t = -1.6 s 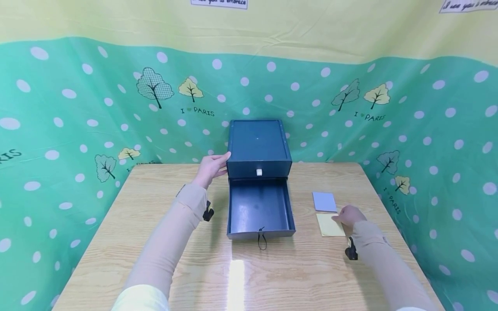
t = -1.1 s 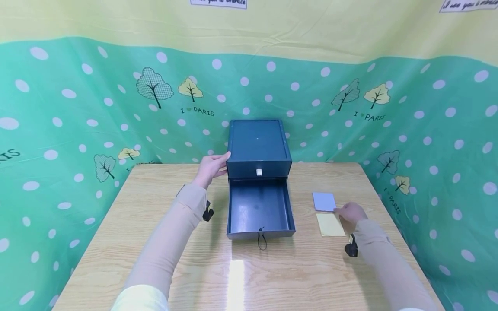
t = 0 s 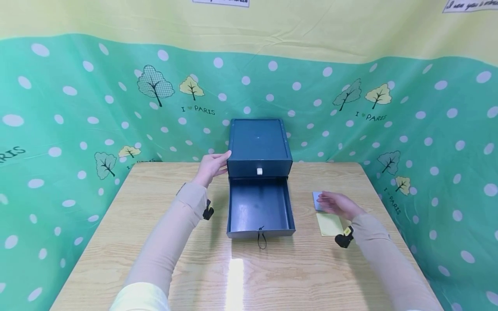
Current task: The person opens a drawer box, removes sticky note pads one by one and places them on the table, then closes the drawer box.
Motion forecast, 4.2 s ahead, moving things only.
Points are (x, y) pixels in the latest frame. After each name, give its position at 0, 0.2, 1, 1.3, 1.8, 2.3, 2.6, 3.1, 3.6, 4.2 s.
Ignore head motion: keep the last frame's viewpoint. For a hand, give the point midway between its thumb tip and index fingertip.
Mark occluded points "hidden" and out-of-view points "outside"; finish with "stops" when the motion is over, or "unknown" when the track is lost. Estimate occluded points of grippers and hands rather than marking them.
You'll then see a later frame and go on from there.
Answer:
right hand: (319, 197) (315, 193) (293, 191) (283, 200) (271, 225) (266, 251) (265, 261) (257, 255) (257, 250) (255, 250)

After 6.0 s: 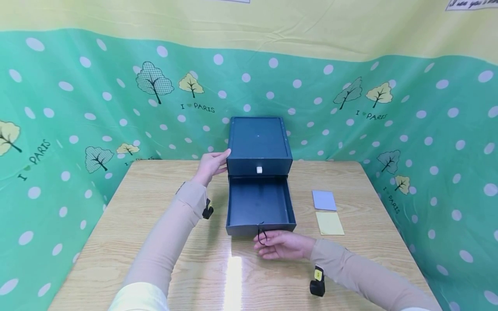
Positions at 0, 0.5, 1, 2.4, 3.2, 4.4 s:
right hand: (257, 245) (257, 242) (256, 241) (254, 232) (252, 227) (251, 222)

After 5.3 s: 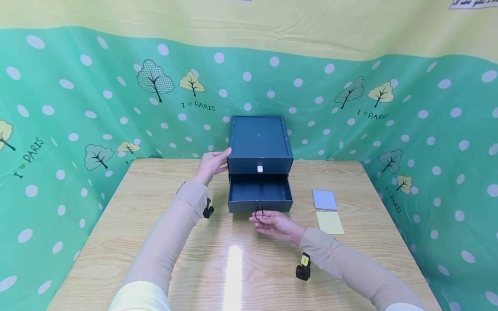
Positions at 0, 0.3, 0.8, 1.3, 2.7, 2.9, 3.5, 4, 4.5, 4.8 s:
right hand: (252, 218) (252, 217) (253, 216) (252, 213) (252, 208) (252, 207) (251, 206) (251, 203) stops

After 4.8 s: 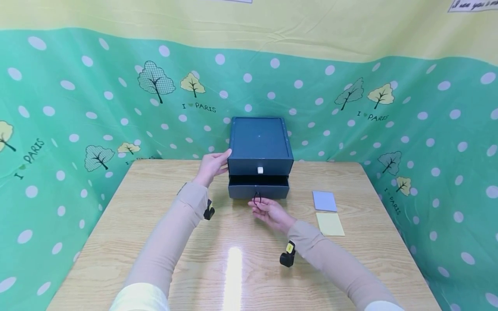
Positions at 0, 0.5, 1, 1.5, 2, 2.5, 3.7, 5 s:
right hand: (252, 202) (252, 200) (252, 198) (251, 197) (251, 195) stops

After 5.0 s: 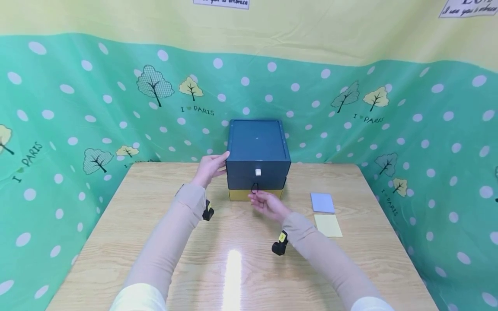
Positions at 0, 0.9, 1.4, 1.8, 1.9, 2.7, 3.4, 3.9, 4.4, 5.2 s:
right hand: (251, 194) (255, 205) (257, 201) (256, 199) (256, 199) (254, 197) (251, 199) stops

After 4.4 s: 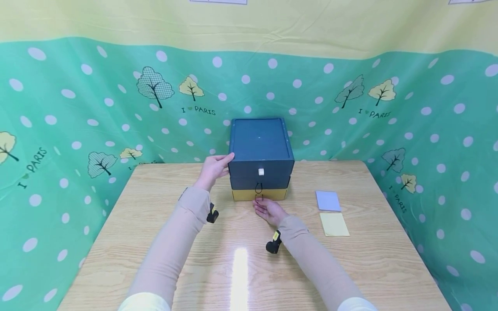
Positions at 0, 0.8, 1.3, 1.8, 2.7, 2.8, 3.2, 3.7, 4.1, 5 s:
right hand: (254, 202) (254, 202) (253, 204) (254, 206) (254, 209) (254, 209) (254, 212) (254, 214) (254, 216) (254, 219)

